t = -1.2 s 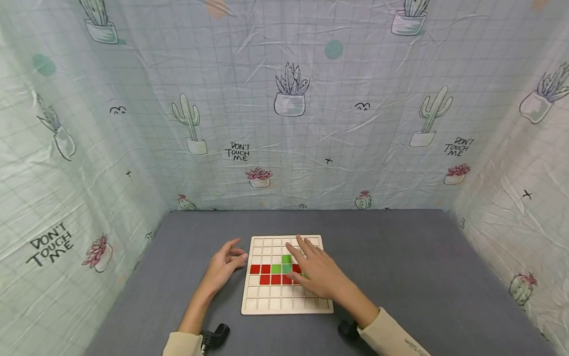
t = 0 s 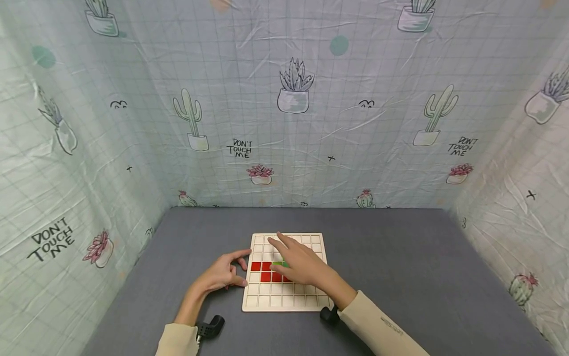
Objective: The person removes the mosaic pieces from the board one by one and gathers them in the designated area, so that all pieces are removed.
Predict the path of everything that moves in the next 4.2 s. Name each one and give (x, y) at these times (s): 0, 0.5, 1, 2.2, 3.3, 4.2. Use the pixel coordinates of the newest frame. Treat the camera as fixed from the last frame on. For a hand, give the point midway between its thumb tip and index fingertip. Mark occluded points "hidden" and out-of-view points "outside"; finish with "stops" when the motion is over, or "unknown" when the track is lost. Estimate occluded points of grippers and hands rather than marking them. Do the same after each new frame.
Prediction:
red square mosaic tile: (256, 266) (256, 266) (256, 266) (254, 266) (265, 259) (315, 243)
right hand: (267, 252) (259, 257) (252, 264) (252, 265) (262, 256) (314, 241)

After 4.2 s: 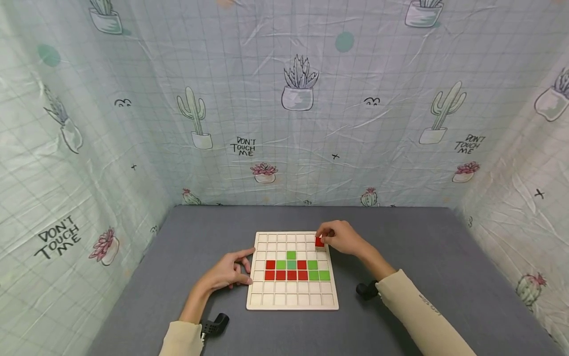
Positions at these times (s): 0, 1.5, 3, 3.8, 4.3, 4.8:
red square mosaic tile: (319, 241) (342, 240) stops
right hand: (318, 240) (342, 239) (341, 241) (341, 241) (339, 237) (314, 236)

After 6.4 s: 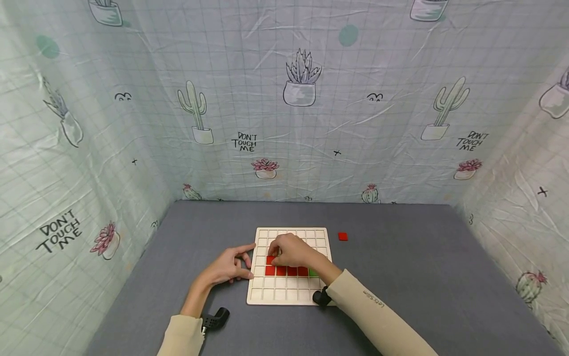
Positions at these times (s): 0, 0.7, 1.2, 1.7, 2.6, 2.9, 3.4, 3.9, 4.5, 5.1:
red square mosaic tile: (270, 260) (271, 260) (274, 256) (293, 245) (333, 233) (344, 231) (357, 233) stops
right hand: (268, 262) (268, 262) (273, 258) (291, 246) (333, 234) (344, 233) (356, 235) stops

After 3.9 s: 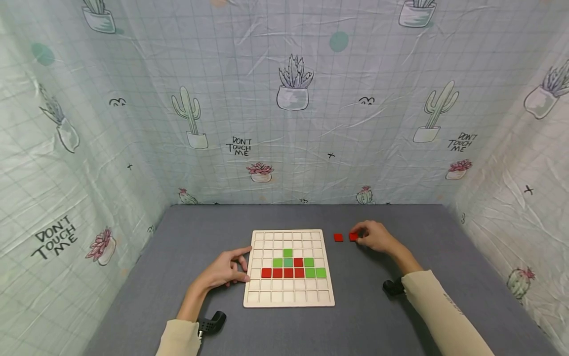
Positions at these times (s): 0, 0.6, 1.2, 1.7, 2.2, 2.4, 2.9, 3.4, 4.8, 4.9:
right hand: (353, 238) (352, 239) (352, 239) (352, 239) (351, 237) (343, 237) (310, 244) (280, 257) (264, 274) (264, 274)

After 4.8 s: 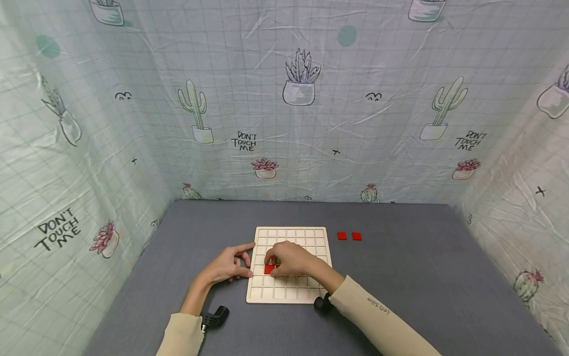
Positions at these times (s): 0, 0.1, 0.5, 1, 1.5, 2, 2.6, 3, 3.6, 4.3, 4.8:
red square mosaic tile: (269, 269) (269, 269) (269, 269) (271, 264) (291, 252) (324, 238) (361, 229) (372, 233) stops
right hand: (267, 271) (267, 271) (267, 272) (269, 267) (289, 254) (322, 240) (360, 231) (370, 235) stops

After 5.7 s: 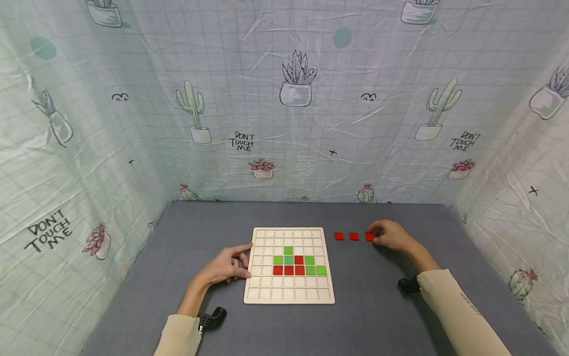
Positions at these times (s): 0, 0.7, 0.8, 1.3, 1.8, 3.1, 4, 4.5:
right hand: (369, 239) (350, 231) (344, 232) (323, 234) (304, 237) (283, 247) (274, 255) (274, 260)

